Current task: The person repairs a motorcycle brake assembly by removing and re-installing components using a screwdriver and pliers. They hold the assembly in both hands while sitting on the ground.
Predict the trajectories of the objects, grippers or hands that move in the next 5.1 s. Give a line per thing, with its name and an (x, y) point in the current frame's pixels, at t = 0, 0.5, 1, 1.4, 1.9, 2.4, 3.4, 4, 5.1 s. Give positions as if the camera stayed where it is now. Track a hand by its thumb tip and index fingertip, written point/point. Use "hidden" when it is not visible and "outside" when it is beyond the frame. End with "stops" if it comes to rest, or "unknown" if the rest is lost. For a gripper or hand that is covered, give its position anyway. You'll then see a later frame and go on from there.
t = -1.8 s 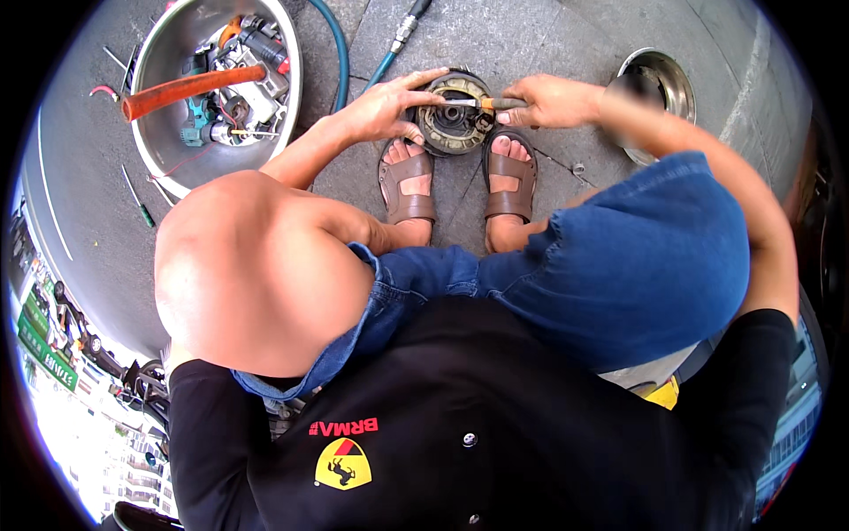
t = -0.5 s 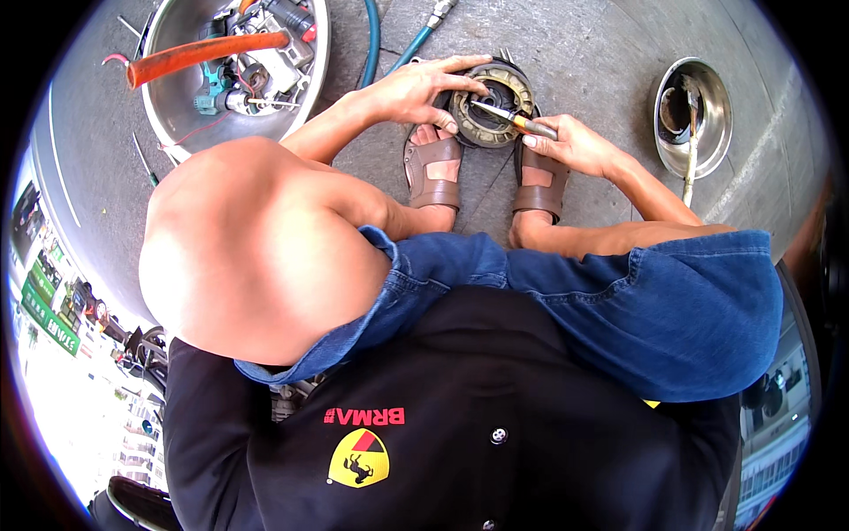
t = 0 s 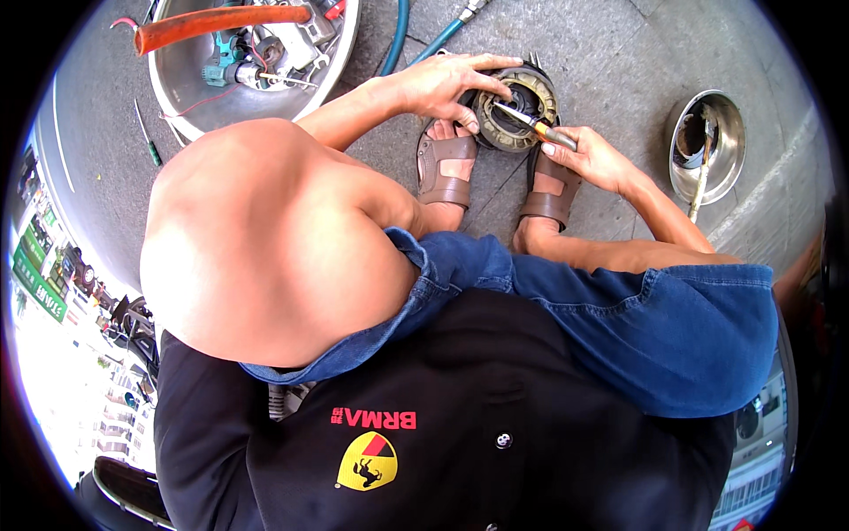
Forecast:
left hand: (470, 127)/(511, 96) (471, 124)/(512, 96) (471, 126)/(517, 98) (470, 126)/(514, 103) (470, 130)/(510, 108) (470, 128)/(512, 107) (457, 105)/(507, 101) (463, 119)/(515, 101) (462, 112)/(516, 97)
right hand: (542, 149)/(541, 146) (534, 146)/(540, 133) (544, 157)/(542, 144) (553, 162)/(546, 157) (563, 162)/(553, 159) (572, 154)/(561, 151) (547, 154)/(539, 140) (560, 145)/(554, 143) (546, 146)/(540, 129)

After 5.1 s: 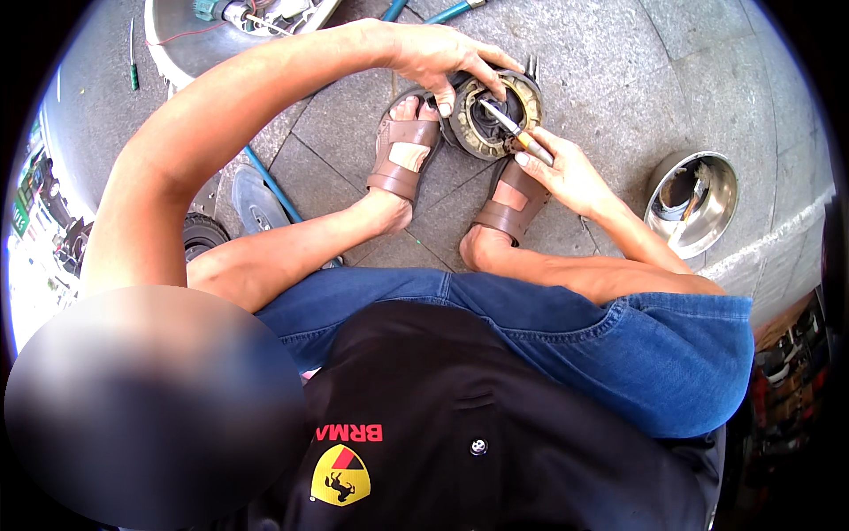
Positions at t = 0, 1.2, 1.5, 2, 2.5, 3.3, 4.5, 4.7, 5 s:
orange-handled needle-nose pliers: (523, 137) (534, 137) (524, 144) (519, 139) (533, 139) (544, 140) (535, 149) stops
left hand: (437, 98)/(501, 96) (443, 106)/(498, 102) (444, 108)/(500, 100) (444, 107)/(499, 98) (448, 113)/(505, 98) stops
right hand: (518, 156)/(517, 137) (539, 160)/(523, 146) (529, 163)/(527, 141) (515, 157)/(528, 146) (537, 158)/(534, 143) (541, 156)/(535, 147) (545, 170)/(528, 158) stops

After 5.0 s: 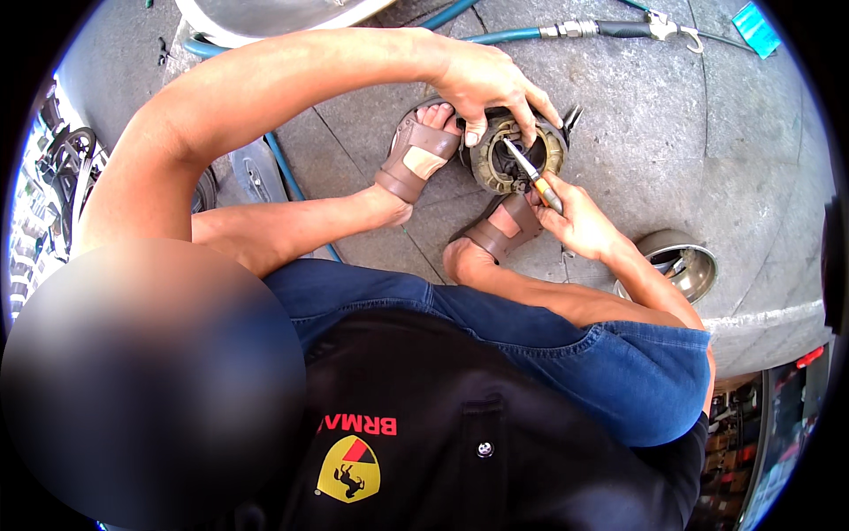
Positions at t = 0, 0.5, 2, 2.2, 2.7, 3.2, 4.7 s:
round drum brake assembly: (515, 151) (517, 152) (517, 142) (511, 130) (608, 99) (712, 112) (622, 91)
orange-handled needle-nose pliers: (540, 183) (539, 186) (616, 181) (613, 185) stops
left hand: (469, 133)/(527, 143) (471, 133)/(529, 143) (509, 127)/(543, 76) (538, 116)/(551, 81) (640, 54)/(630, 40) (709, 4)/(735, 76) (635, 50)/(631, 15)
right hand: (541, 211)/(535, 197) (537, 219)/(533, 208) (600, 190)/(628, 177) (595, 198)/(622, 187) (620, 207)/(627, 186) (775, 311)/(744, 249) (667, 187)/(635, 150)

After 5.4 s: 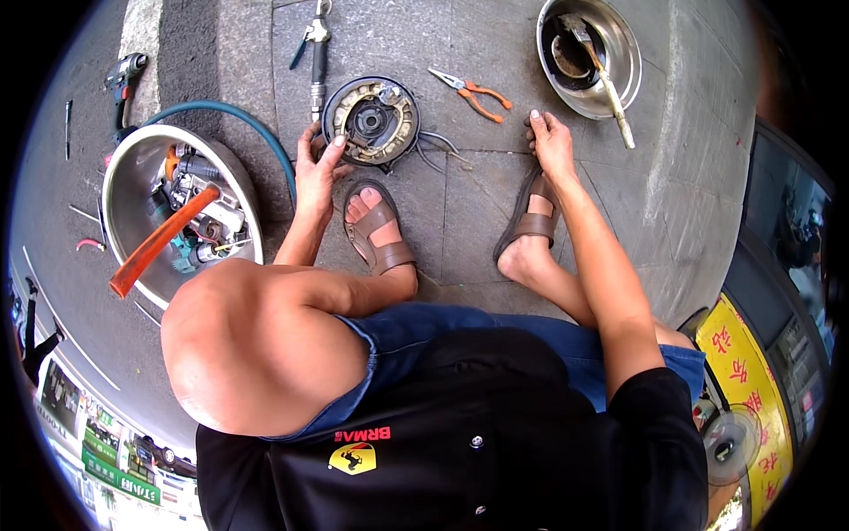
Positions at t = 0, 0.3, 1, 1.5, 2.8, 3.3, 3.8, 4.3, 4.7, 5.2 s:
round drum brake assembly: (371, 121) (377, 122) (374, 118) (374, 118) (381, 116) (379, 124) (375, 136) stops
orange-handled needle-nose pliers: (468, 90) (468, 90) (468, 90) (468, 90) (468, 90) (468, 90) (475, 97) (418, 143) (414, 146) (402, 147)
small metal spring: (464, 163) (464, 163) (402, 139) (380, 128) (381, 114) hidden hidden hidden hidden hidden
left hand: (341, 136)/(321, 122) (340, 135)/(326, 129) (389, 143)/(390, 133) (366, 114)/(369, 128) (368, 108)/(370, 75) (380, 106)/(377, 76) (362, 134)/(350, 97) (364, 139)/(363, 91) (366, 133)/(370, 96) (366, 135)/(360, 99)
right hand: (528, 115)/(527, 124) (485, 161)/(487, 148) (410, 130)/(410, 132) (388, 125)/(388, 136) (380, 118)/(368, 119) (478, 126)/(495, 105) (481, 110)/(487, 99) (422, 156)/(426, 169) (412, 143)/(414, 165) (397, 140)/(409, 161)

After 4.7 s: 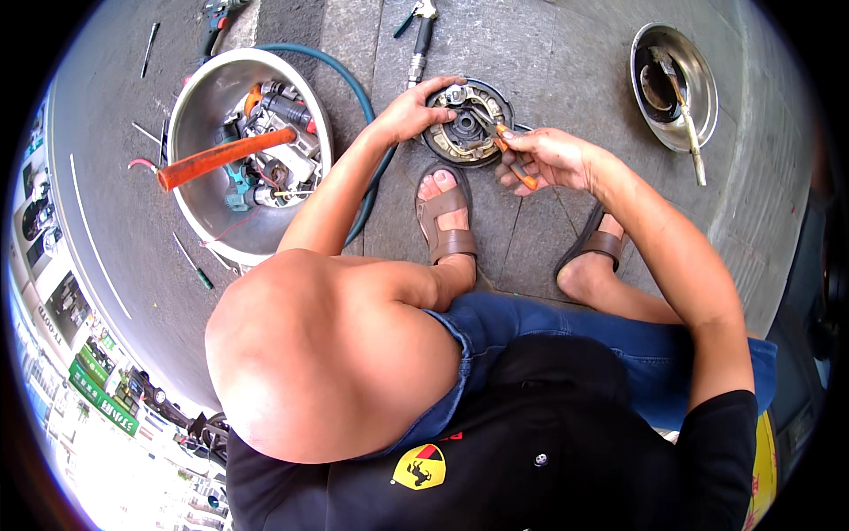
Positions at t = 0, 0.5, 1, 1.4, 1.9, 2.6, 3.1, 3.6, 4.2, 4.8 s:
round drum brake assembly: (468, 122) (466, 125) (470, 130) (472, 135) (472, 135) (473, 136) (496, 145) stops
orange-handled needle-nose pliers: (503, 135) (490, 134) (497, 131) (498, 144) (500, 137) (503, 139) (522, 134) stops
left hand: (455, 117)/(465, 84) (455, 120)/(454, 85) (455, 123)/(454, 88) (458, 137)/(478, 94) (456, 135)/(476, 93) (461, 133)/(476, 94) (486, 144)/(501, 102) (487, 146)/(499, 104) stops
right hand: (501, 133)/(497, 156) (487, 127)/(493, 152) (495, 141)/(510, 163) (499, 155)/(522, 176) (505, 145)/(509, 165) (508, 148)/(523, 166) (525, 140)/(551, 152) (528, 143)/(549, 153) (533, 139)/(540, 154) (530, 139)/(539, 149)

